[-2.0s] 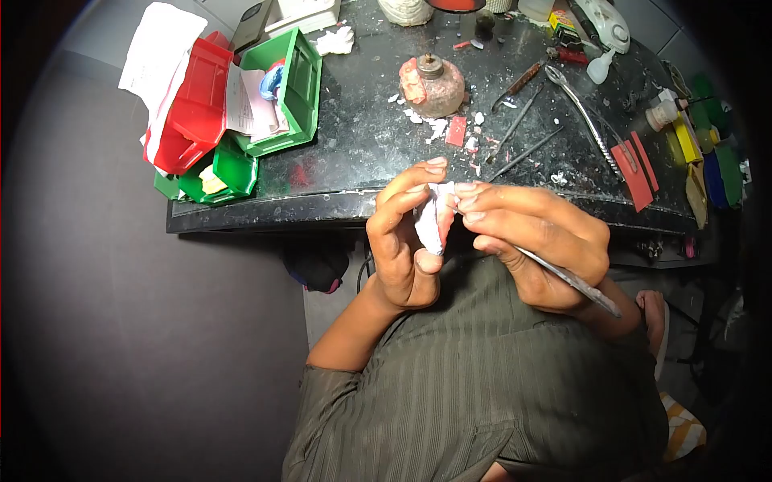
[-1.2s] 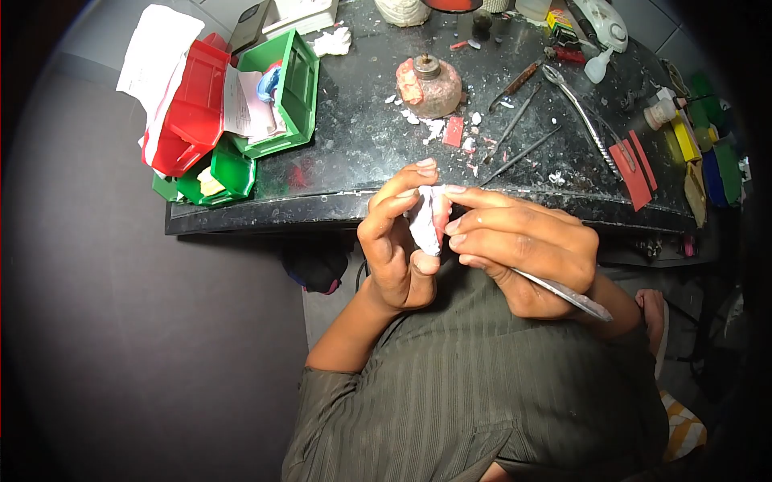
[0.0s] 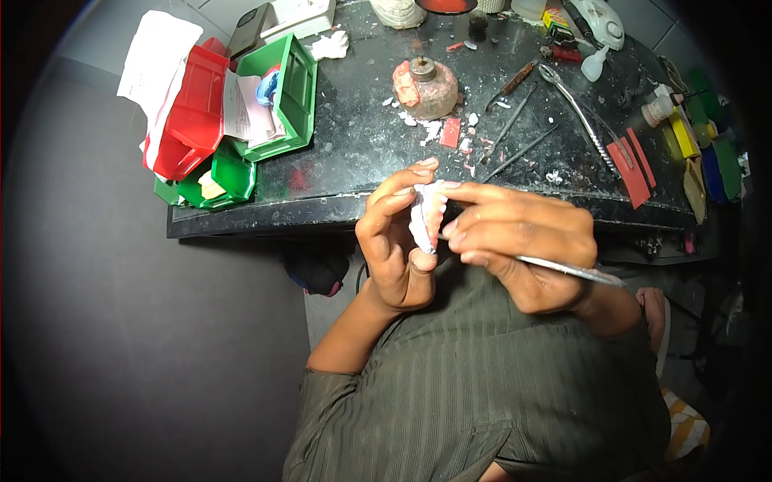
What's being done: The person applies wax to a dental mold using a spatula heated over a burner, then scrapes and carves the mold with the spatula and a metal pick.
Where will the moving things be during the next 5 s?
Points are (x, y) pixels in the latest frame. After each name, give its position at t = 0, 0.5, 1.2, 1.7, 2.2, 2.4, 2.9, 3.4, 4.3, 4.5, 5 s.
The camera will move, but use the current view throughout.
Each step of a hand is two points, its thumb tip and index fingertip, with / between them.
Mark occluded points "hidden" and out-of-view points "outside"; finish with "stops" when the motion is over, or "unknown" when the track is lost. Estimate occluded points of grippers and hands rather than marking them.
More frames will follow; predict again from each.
white dental mold with pink wax: (428, 216) (420, 207) (436, 223) (443, 242) (439, 240) (443, 227) (434, 225) (432, 222) (431, 215) stops
flat metal wax spatula: (534, 261) (569, 212) (587, 201) (541, 267) (547, 284) (583, 214) (539, 277) (517, 278) (507, 291) (507, 285) (538, 253)
left hand: (440, 269)/(405, 190) (402, 262)/(400, 177) (463, 267)/(426, 187) (472, 295)/(440, 197) (465, 291)/(441, 194) (473, 267)/(436, 183) (473, 235)/(423, 194) (461, 230)/(410, 195) (449, 218)/(409, 193) (451, 214)/(413, 188) (460, 220)/(408, 184)
right hand: (464, 254)/(464, 238) (532, 259)/(514, 211) (544, 191)/(536, 174) (490, 255)/(485, 237) (484, 245)/(479, 231) (550, 176)/(544, 157) (483, 247)/(468, 215) (472, 246)/(465, 222) (464, 240)/(463, 219) (466, 234)/(463, 212) (486, 221)/(483, 198)

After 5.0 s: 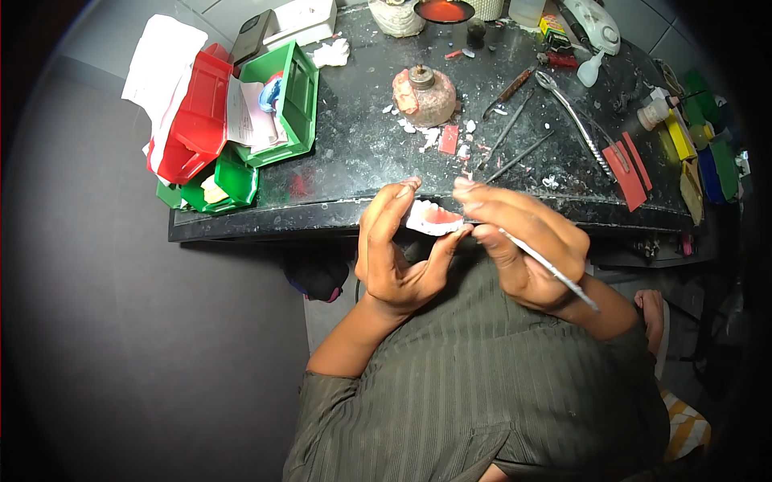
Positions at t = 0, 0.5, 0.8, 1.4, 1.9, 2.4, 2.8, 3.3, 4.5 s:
white dental mold with pink wax: (434, 219) (428, 220) (437, 220) (426, 231) stops
flat metal wax spatula: (533, 254) (508, 274) (530, 237) (569, 222) (520, 289) (515, 293) (519, 288) (519, 279) (510, 288)
left hand: (457, 224)/(407, 189) (452, 225)/(406, 195) (462, 230)/(417, 190) (472, 236)/(410, 224) (451, 225)/(413, 227) (450, 222)/(413, 227) (454, 234)/(414, 228) (462, 235)/(414, 221) (464, 232)/(411, 230)
right hand: (482, 224)/(480, 202) (460, 245)/(458, 223) (490, 198)/(490, 185) (534, 223)/(527, 196) (467, 269)/(458, 246) (463, 264)/(457, 248) (469, 263)/(462, 246) (464, 260)/(460, 238) (458, 272)/(454, 250)

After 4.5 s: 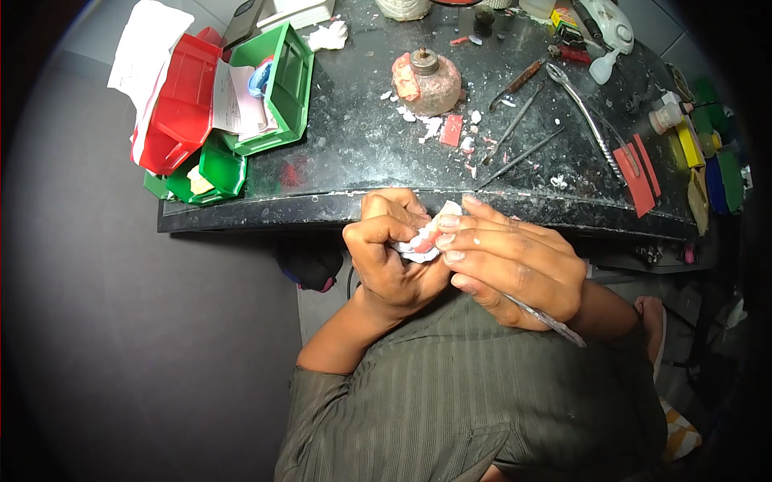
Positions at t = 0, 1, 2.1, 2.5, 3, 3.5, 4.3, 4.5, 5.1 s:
white dental mold with pink wax: (426, 239) (429, 240) (426, 240) (423, 241) (425, 241) (425, 242) (427, 258) stops
flat metal wax spatula: (515, 301) (522, 295) (515, 300) (512, 303) (514, 296) (515, 290) (529, 264) (533, 258) (547, 234)
left hand: (466, 234)/(408, 231) (471, 241)/(410, 225) (466, 237)/(402, 235) (464, 238)/(403, 231) (466, 241)/(405, 229) (464, 237)/(408, 223) (464, 251)/(409, 230) (465, 252)/(410, 232) (468, 273)/(414, 229)
right hand: (458, 281)/(455, 257) (470, 270)/(468, 255) (468, 280)/(466, 257) (461, 271)/(460, 251) (465, 270)/(460, 251) (472, 265)/(465, 244) unknown

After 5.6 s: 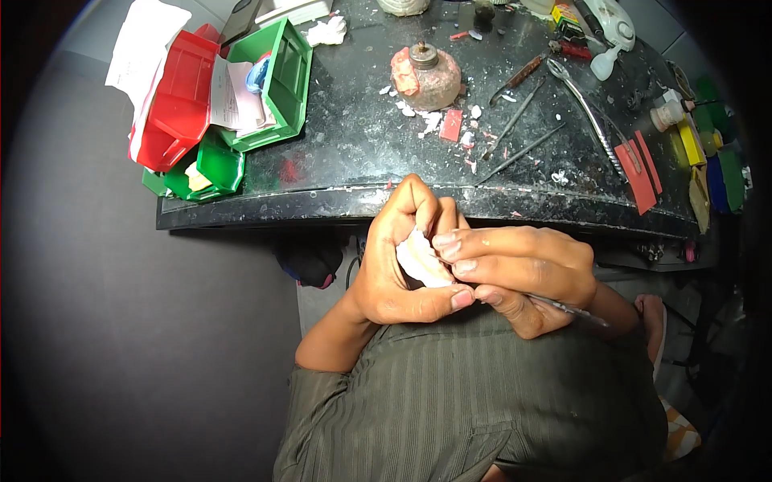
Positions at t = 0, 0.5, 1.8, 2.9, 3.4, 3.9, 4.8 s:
white dental mold with pink wax: (423, 260) hidden (417, 266) (428, 243) stops
flat metal wax spatula: (534, 298) (537, 298) (537, 289) (595, 202) (538, 308) (533, 310) (557, 266)
right hand: (474, 289)/(469, 269) (473, 285)/(468, 268) (473, 290)/(467, 275) (591, 232)/(562, 197) (474, 277)/(466, 254) (474, 279)/(463, 259) (514, 258)/(508, 221)

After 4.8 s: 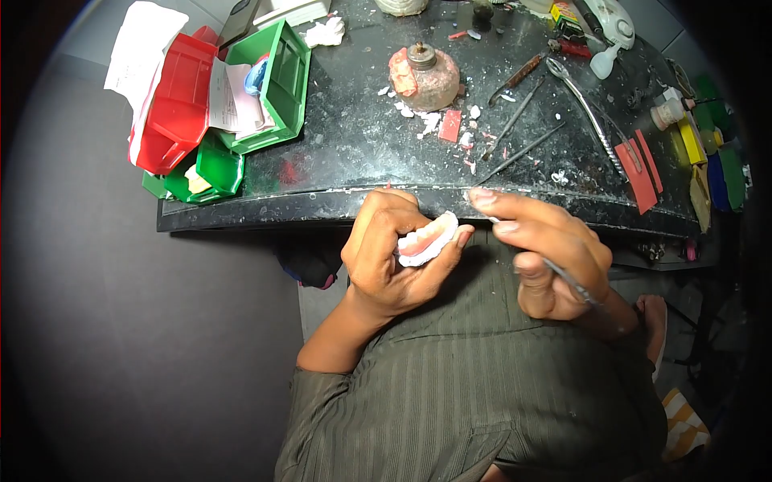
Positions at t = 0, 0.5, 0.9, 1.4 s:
flat metal wax spatula: (556, 269) (531, 309) (530, 302) (532, 287)
right hand: (513, 261)/(506, 223) (473, 282)/(467, 259) (470, 272)/(471, 255) (478, 271)/(477, 252)

